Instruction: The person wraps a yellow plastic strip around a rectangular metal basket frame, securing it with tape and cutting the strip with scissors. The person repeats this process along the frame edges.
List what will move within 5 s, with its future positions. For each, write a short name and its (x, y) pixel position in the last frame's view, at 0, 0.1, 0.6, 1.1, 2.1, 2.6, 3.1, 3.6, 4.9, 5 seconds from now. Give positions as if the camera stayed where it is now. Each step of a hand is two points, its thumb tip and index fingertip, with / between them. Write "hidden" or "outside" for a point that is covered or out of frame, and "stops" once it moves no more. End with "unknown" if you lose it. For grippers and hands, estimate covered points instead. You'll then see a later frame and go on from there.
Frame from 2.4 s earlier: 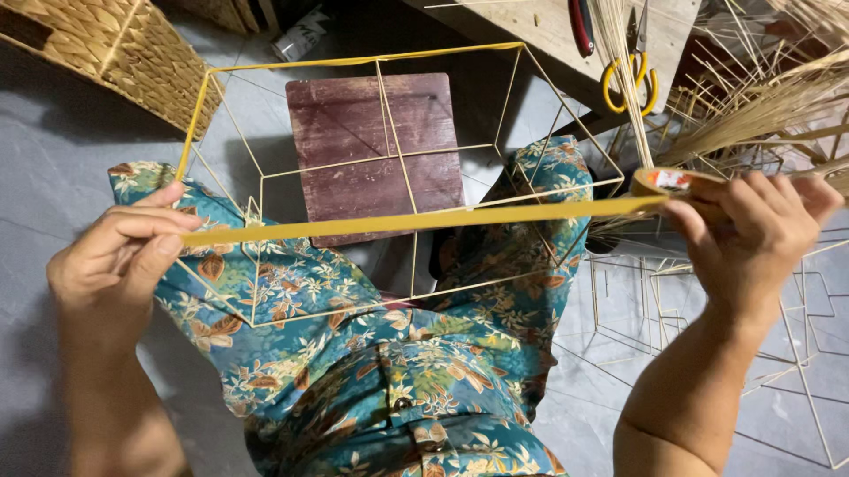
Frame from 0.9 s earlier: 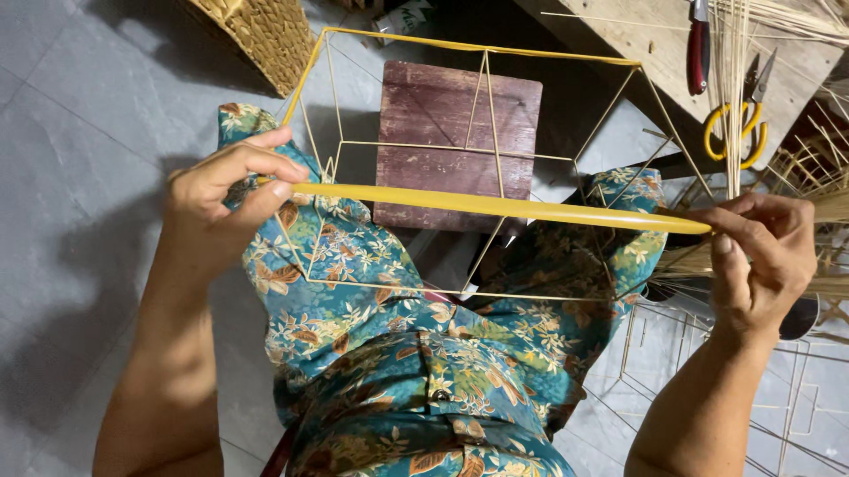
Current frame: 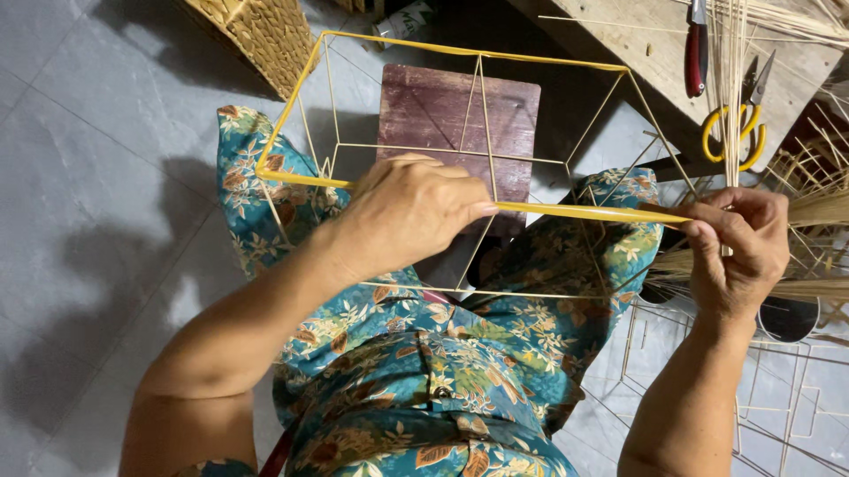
rectangular wire basket frame: (475, 172) (473, 170) (469, 166) (464, 164) (457, 163) (456, 163) (466, 166) (465, 158) (472, 189) (482, 191)
roll of yellow tape: (690, 219) (687, 219) (675, 213) (664, 214) (656, 217) (658, 220) (661, 217) (660, 218) (628, 358) (598, 357)
left hand: (492, 214)/(468, 211) (477, 210)/(450, 212) (378, 183)/(392, 166) (548, 198)/(540, 194) (630, 206)/(610, 204) (656, 206)/(636, 197) (405, 185)/(400, 173) (430, 180)/(436, 148) (597, 407)/(566, 370) (559, 425)/(537, 389)
right hand: (684, 217)/(695, 210) (683, 217)/(693, 210) (682, 206)/(687, 197) (673, 207)/(671, 195) (674, 209)/(681, 189) (675, 202)/(685, 185) (688, 203)/(702, 184) (689, 202)/(703, 181) (635, 382)/(664, 354) (589, 349)/(618, 340)

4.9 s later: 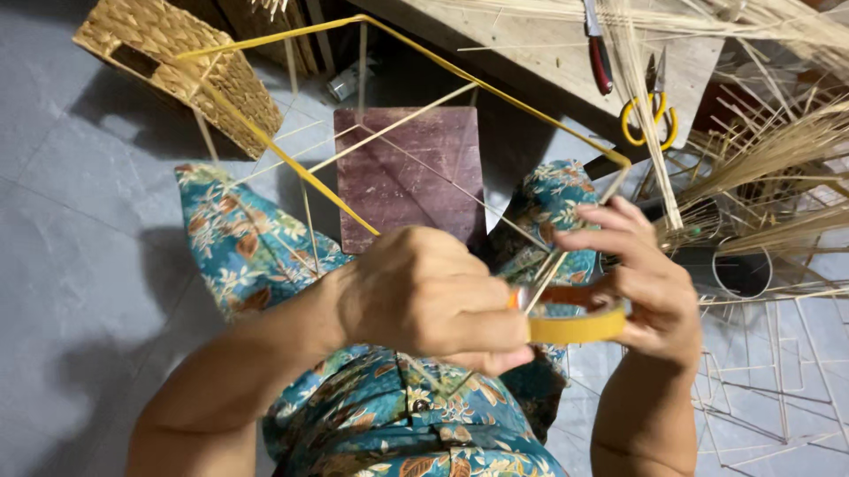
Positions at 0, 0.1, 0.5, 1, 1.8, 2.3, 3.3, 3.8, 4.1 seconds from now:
rectangular wire basket frame: (398, 186) (409, 188) (433, 181) (421, 187) (420, 197) (416, 189) (419, 186) (425, 177) (421, 178)
roll of yellow tape: (568, 314) (547, 322) (449, 314) (450, 362) (668, 269) (635, 239) (598, 237) (595, 232) (585, 237)
left hand: (531, 350)/(499, 323) (504, 375)/(478, 346) (374, 320)/(372, 298) (357, 331)/(357, 297) (316, 299)/(306, 292) (304, 285)/(301, 272) (491, 282)/(486, 270) (559, 257)/(554, 258) (481, 273)/(454, 268)
right hand: (574, 332)/(599, 305) (536, 316)/(562, 303) (460, 330)/(478, 302) outside/(488, 388) (641, 317)/(701, 286) (612, 263)/(653, 240) (574, 258)/(577, 241) (585, 252)/(589, 240) (586, 246)/(585, 233)

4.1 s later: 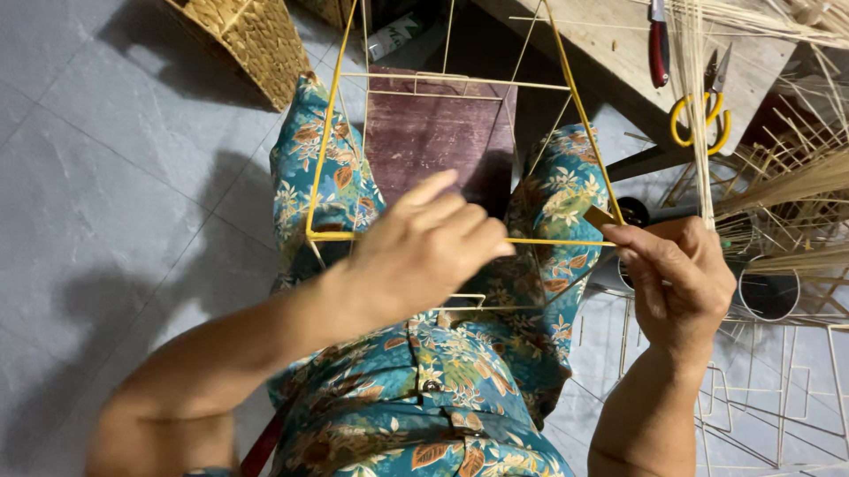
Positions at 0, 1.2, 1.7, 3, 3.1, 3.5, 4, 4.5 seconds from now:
rectangular wire basket frame: (458, 146) (453, 147) (458, 137) (459, 145) (456, 143) (456, 135) (447, 132) (481, 116)
roll of yellow tape: (621, 232) (603, 230) (606, 221) (597, 224) (594, 224) (574, 211) (580, 243) (505, 194)
left hand: (508, 254)/(481, 245) (411, 254)/(404, 230) (566, 238)/(560, 232) (437, 239)/(436, 221) (463, 246)/(463, 218) (622, 243)/(623, 228) (613, 277)/(586, 271) (433, 227)/(450, 256)
right hand: (619, 242)/(622, 228) (607, 241)/(615, 224) (616, 233)/(621, 217) (629, 232)/(626, 214) (623, 233)/(620, 216) (636, 241)/(627, 218) (586, 288)/(606, 274) (538, 218)/(514, 194)

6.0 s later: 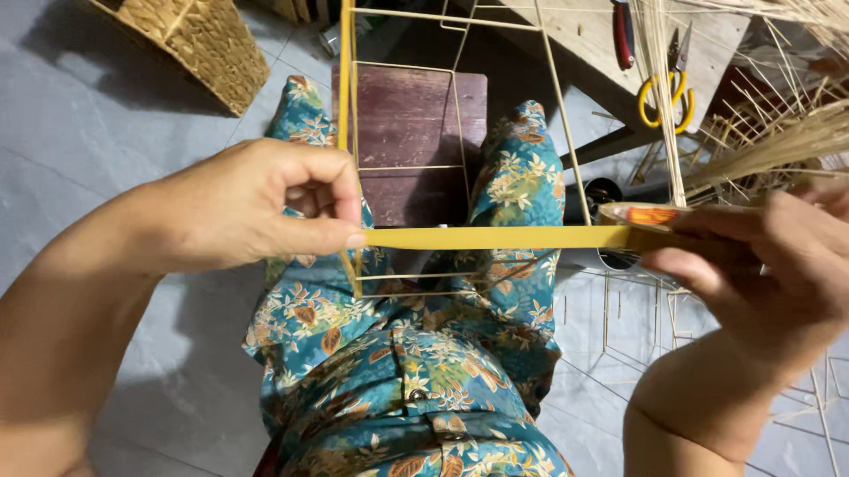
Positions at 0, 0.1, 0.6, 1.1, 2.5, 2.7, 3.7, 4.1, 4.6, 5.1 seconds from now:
rectangular wire basket frame: (458, 139) (460, 143) (453, 141) (448, 142) (439, 139) (450, 133) (435, 139) (430, 134) (368, 137) (420, 140)
roll of yellow tape: (663, 228) (649, 227) (606, 193) (557, 214) (534, 215) (540, 210) (514, 216) (546, 230) (498, 228) (368, 240)
left hand: (353, 243)/(346, 235) (355, 243)/(344, 243) (357, 237)/(364, 214) (407, 242)/(413, 222) (372, 231)/(358, 214) (399, 225)/(402, 199) (446, 236)/(413, 229) (548, 213)/(536, 205) (493, 226)/(466, 229) (283, 220)/(295, 252)
right hand: (637, 268)/(684, 223) (632, 261)/(680, 217) (580, 230)/(582, 213) (547, 221)/(558, 200) (557, 224)/(565, 182) (560, 214)/(571, 172) (546, 222)/(555, 175) (548, 215)/(559, 166) (477, 260)/(512, 202) (397, 258)/(386, 214)

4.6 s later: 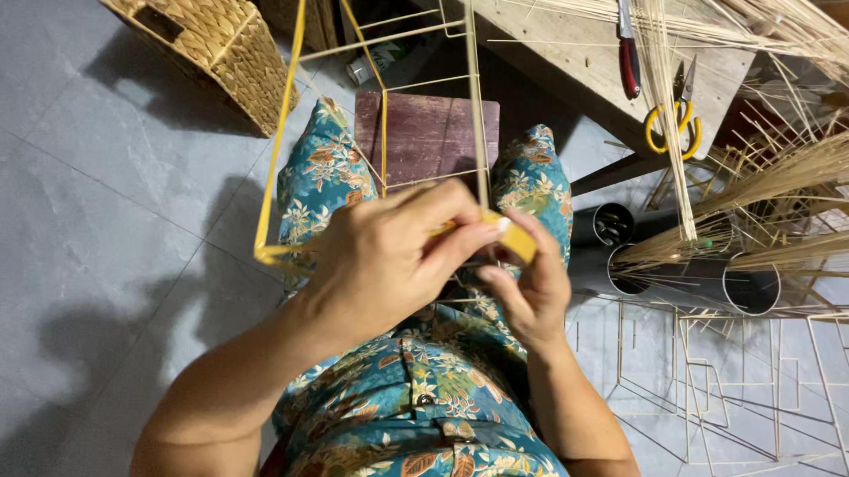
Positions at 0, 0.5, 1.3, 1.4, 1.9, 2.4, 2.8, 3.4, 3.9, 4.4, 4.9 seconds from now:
rectangular wire basket frame: (385, 148) (431, 150) (447, 153) (445, 153) (436, 154) (432, 161) (442, 167) stops
roll of yellow tape: (504, 238) (379, 236) (410, 221) (413, 215) (356, 217) (504, 227) (680, 259) (644, 268) (621, 258) (597, 246) (593, 245)
left hand: (494, 227)/(469, 230) (304, 220)/(312, 251) (357, 239)/(328, 222) (364, 243)/(332, 226) (350, 242)/(325, 239) (342, 231)/(337, 222) (330, 239)/(323, 224) (310, 229)/(320, 232) (313, 229)/(314, 223) (369, 235)/(356, 224) (438, 250)/(438, 234)
right hand: (483, 269)/(518, 214) (405, 256)/(397, 212) (424, 243)/(443, 218) (426, 226)/(432, 203) (376, 197)/(365, 152) (554, 215)/(537, 194) (684, 293)/(704, 263) (620, 291)/(663, 271) (600, 273)/(632, 251) (579, 261)/(596, 250) (580, 260)/(595, 249)

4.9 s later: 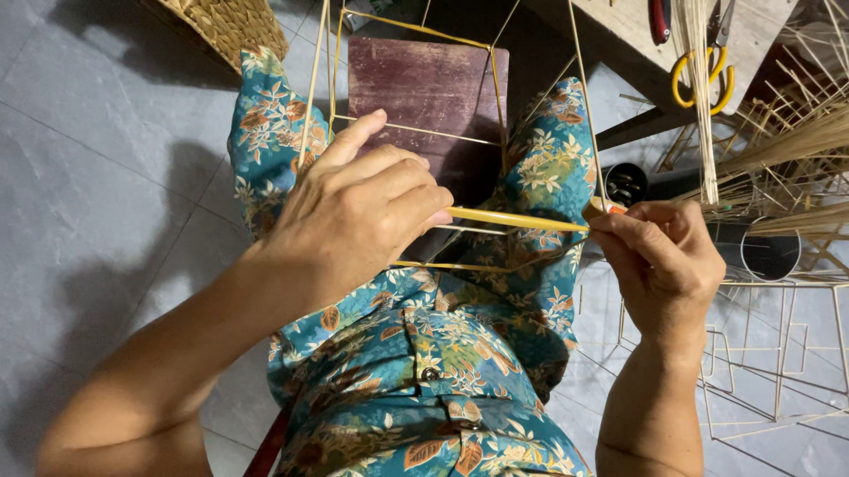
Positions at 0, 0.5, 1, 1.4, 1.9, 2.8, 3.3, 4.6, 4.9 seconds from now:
rectangular wire basket frame: (448, 130) (447, 128) (446, 131) (444, 129) (451, 129) (454, 132) (442, 127) (400, 150) (396, 150)
roll of yellow tape: (610, 213) (607, 214) (602, 213) (600, 216) (599, 219) (600, 217) (592, 216) (500, 282) (426, 259)
left hand: (442, 221)/(441, 204) (424, 212)/(414, 200) (422, 216)/(421, 198) (521, 220)/(517, 222) (549, 235)/(533, 229) (374, 211)/(363, 200) (453, 234)/(490, 202) (466, 343)/(436, 321) (356, 288)/(317, 266)
right hand: (594, 229)/(612, 217) (595, 227)/(609, 218) (594, 226)/(610, 217) (588, 229)/(602, 218) (594, 229)/(610, 222) (599, 223)/(614, 217) (587, 222)/(605, 212) (517, 267)/(548, 251) (442, 251)/(493, 229)

